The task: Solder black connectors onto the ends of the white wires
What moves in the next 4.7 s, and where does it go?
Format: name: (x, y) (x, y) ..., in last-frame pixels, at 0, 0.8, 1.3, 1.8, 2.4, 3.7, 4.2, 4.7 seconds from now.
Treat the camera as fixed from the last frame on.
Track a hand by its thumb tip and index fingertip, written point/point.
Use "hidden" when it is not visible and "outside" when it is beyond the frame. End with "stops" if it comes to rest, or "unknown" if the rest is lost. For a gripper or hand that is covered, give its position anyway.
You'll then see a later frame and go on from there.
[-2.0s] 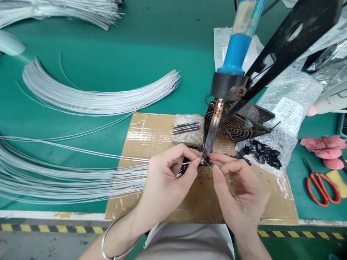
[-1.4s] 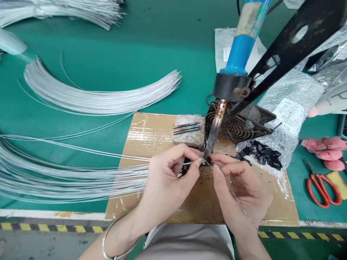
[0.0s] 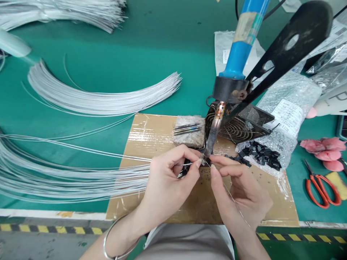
thin solder wire: (235, 201) (235, 202) (234, 201) (234, 203) (237, 204) hidden (280, 198) (243, 227)
pair of white wires: hidden hidden hidden hidden hidden hidden (95, 154) (105, 157)
left hand: (166, 159)/(169, 166) (166, 159)/(169, 167) (165, 159)/(168, 167) (165, 160)/(169, 168) (159, 163)/(164, 171) (119, 98)/(120, 102) (116, 144)/(126, 149) (145, 194)/(152, 206)

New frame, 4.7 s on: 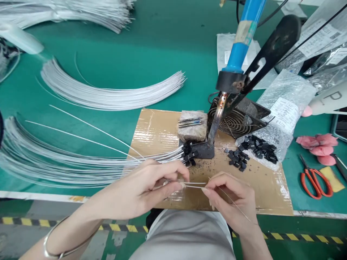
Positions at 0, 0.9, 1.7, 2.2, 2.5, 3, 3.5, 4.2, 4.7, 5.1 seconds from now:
thin solder wire: (236, 206) (234, 200) (235, 191) (231, 185) stops
pair of white wires: (114, 145) (112, 154) (113, 153) (112, 151) (111, 151) (111, 150) (112, 150) (113, 153) stops
left hand: (149, 179)/(156, 189) (160, 177)/(165, 189) (168, 165)/(166, 174) (166, 164)/(166, 173) (166, 166)/(165, 175) (166, 168)/(164, 180) (167, 165)/(166, 177) (169, 162)/(168, 173) stops
right hand: (170, 188)/(173, 195) (173, 179)/(175, 195) (180, 166)/(172, 167) (175, 166)/(173, 168) (175, 168)/(173, 171) (176, 169)/(173, 175) (177, 166)/(174, 170) (181, 165)/(174, 165) (180, 165)/(177, 168) (177, 165)/(174, 165)

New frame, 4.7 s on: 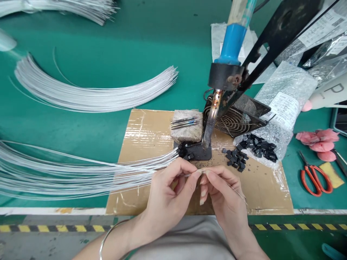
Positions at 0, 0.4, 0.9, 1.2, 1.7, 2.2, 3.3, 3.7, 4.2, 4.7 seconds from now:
thin solder wire: (234, 191) (234, 191) (235, 188) (237, 187) (239, 188) (238, 188) (233, 189) (232, 189) (270, 204) (249, 198)
left hand: (165, 168)/(165, 179) (164, 167)/(165, 178) (162, 170)/(165, 179) (163, 172)/(164, 181) (162, 172)/(164, 180) (162, 173)/(165, 181) (161, 172)/(165, 179) (163, 170)/(166, 177) (162, 167)/(166, 171) (161, 167)/(165, 175)
right hand: (176, 171)/(173, 173) (173, 170)/(170, 169) (174, 172)/(172, 177) (174, 172)/(173, 178) (176, 172)/(174, 178) (176, 172)/(173, 179) (175, 172)/(173, 175) (176, 171)/(171, 172) (208, 165)/(206, 166) (200, 164)/(198, 164)

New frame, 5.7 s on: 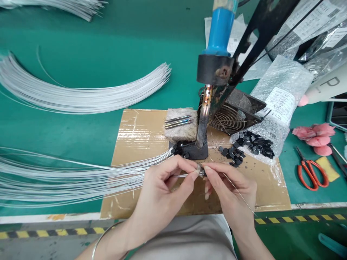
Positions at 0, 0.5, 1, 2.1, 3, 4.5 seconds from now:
thin solder wire: (239, 192) (238, 192) (238, 199) (226, 180) stops
pair of white wires: (99, 165) (99, 165) (99, 163) (96, 155) (94, 155) (92, 154)
small black connector: (202, 172) (202, 172) (204, 170) (194, 150) stops
left hand: (163, 169)/(167, 179) (162, 168)/(165, 179) (164, 166)/(167, 176) (159, 149)/(161, 156) stops
right hand: (172, 167)/(170, 166) (173, 167)/(169, 164) (184, 164)/(170, 160) (179, 162)/(183, 172) (178, 160)/(183, 171) (177, 159)/(182, 170)

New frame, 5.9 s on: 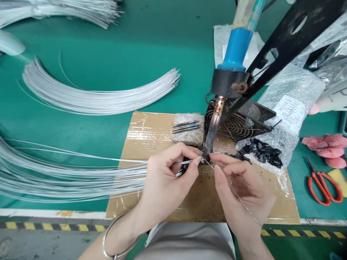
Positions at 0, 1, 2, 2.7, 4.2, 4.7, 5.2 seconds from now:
thin solder wire: (236, 195) (232, 198) (234, 199) (234, 200) hidden (281, 190) (281, 193)
left hand: (166, 157)/(167, 164) (165, 158)/(168, 166) (165, 158)/(167, 167) (165, 158)/(168, 166) (110, 112)/(109, 113) (116, 95)/(116, 98) (108, 100)/(108, 103)

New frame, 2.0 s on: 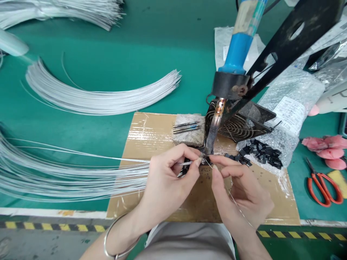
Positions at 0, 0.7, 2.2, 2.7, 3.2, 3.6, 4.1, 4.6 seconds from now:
thin solder wire: (234, 199) (234, 200) hidden (280, 191) (280, 194) (281, 195) (245, 204) (239, 204)
pair of white wires: hidden hidden hidden hidden (84, 117) (85, 114) (79, 129) (98, 161)
left hand: (165, 158)/(167, 167) (166, 159)/(169, 166) (112, 113)/(110, 113) (117, 96)/(117, 99) (109, 100)/(110, 104) (112, 93)/(111, 97) (120, 174)/(110, 185) (147, 176)/(145, 187)

